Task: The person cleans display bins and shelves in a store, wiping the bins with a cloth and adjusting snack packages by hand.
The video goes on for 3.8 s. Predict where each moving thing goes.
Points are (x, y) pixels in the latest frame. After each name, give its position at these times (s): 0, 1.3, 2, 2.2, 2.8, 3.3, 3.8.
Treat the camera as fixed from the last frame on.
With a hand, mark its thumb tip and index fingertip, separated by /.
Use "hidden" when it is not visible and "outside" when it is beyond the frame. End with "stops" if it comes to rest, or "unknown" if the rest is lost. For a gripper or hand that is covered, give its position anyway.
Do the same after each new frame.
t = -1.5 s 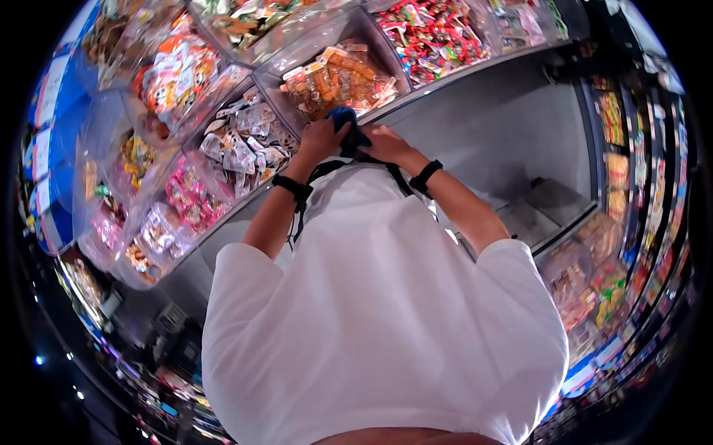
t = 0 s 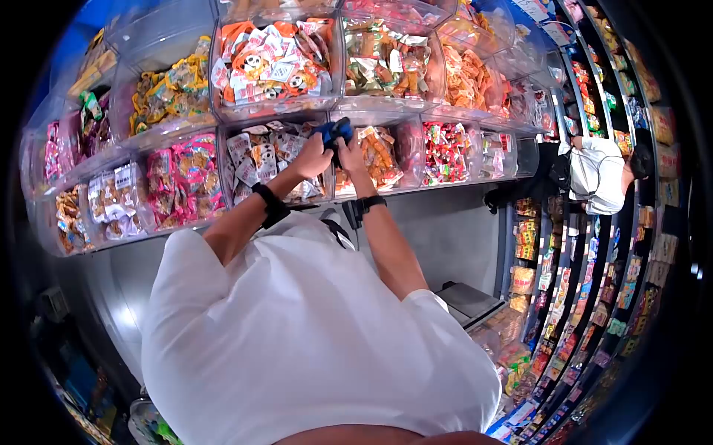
dark blue cleaning cloth: (335, 133) (339, 173) (334, 157) (334, 161) (401, 119) (368, 236) (405, 307)
left hand: (329, 150)/(325, 133) (322, 196)/(335, 182) (323, 174)/(331, 164) (326, 162)/(324, 157) (343, 166)/(326, 166) (364, 254)/(357, 240) (412, 314)/(404, 303)
right hand: (336, 136)/(348, 125) (344, 155)/(335, 166) (335, 142)/(329, 148) (331, 141)/(334, 149) (410, 116)/(402, 114) (377, 228)/(376, 227) (409, 310)/(403, 306)

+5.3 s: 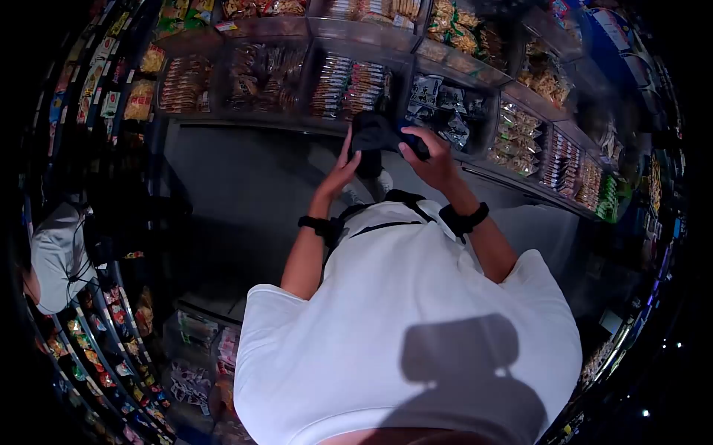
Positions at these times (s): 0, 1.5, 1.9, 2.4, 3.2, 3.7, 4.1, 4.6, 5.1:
dark blue cleaning cloth: (380, 133) (393, 76) (393, 80) (401, 109) (391, 101) (286, 82) (297, 80) (295, 80) (296, 86)
left hand: (360, 153)/(355, 133) (398, 84)/(402, 71) (395, 87)/(399, 80) (396, 88)/(402, 97) (388, 93)/(391, 96) (296, 85)/(280, 81) (306, 96)/(294, 78) (296, 98)/(294, 76) (290, 99)/(292, 76)
right hand: (400, 148)/(403, 131) (404, 76)/(412, 78) (408, 81)/(412, 73) (406, 86)/(414, 76) (408, 85)/(416, 69) (382, 108)/(376, 100) (370, 110)/(375, 97) (376, 112)/(382, 102) (378, 96)/(390, 89)

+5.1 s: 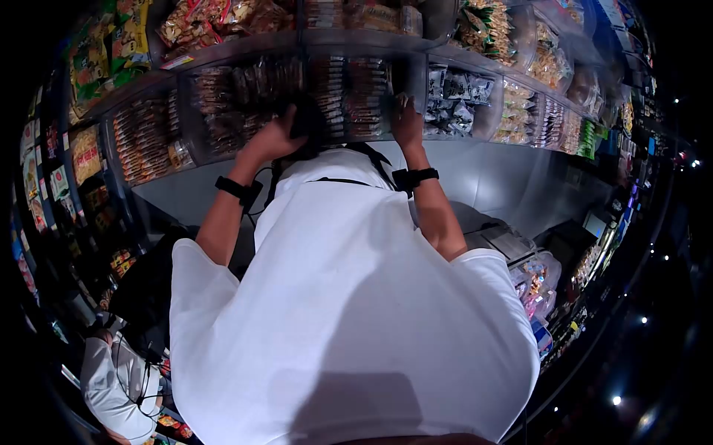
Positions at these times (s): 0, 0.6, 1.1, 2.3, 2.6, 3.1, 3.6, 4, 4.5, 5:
dark blue cleaning cloth: (304, 119) (300, 130) (294, 115) (406, 113) (432, 78) (300, 116) (295, 96) (296, 63) (331, 76) (362, 34)
left hand: (304, 139)/(292, 104) (305, 151)/(286, 119) (304, 134)/(285, 108) (412, 93)/(415, 100) (420, 89)/(429, 64) (304, 132)/(295, 118) (312, 115)/(302, 94) (313, 85)/(308, 57) (340, 89)/(327, 61) (282, 31)/(282, 11)
right hand: (393, 105)/(403, 94) (390, 76)/(391, 65) (392, 90)/(389, 76) (433, 93)/(424, 97) (435, 95)/(428, 95) (432, 94)/(426, 97) (431, 80)/(437, 75) (369, 100)/(364, 90) (332, 118)/(328, 78) (397, 51)/(392, 23)

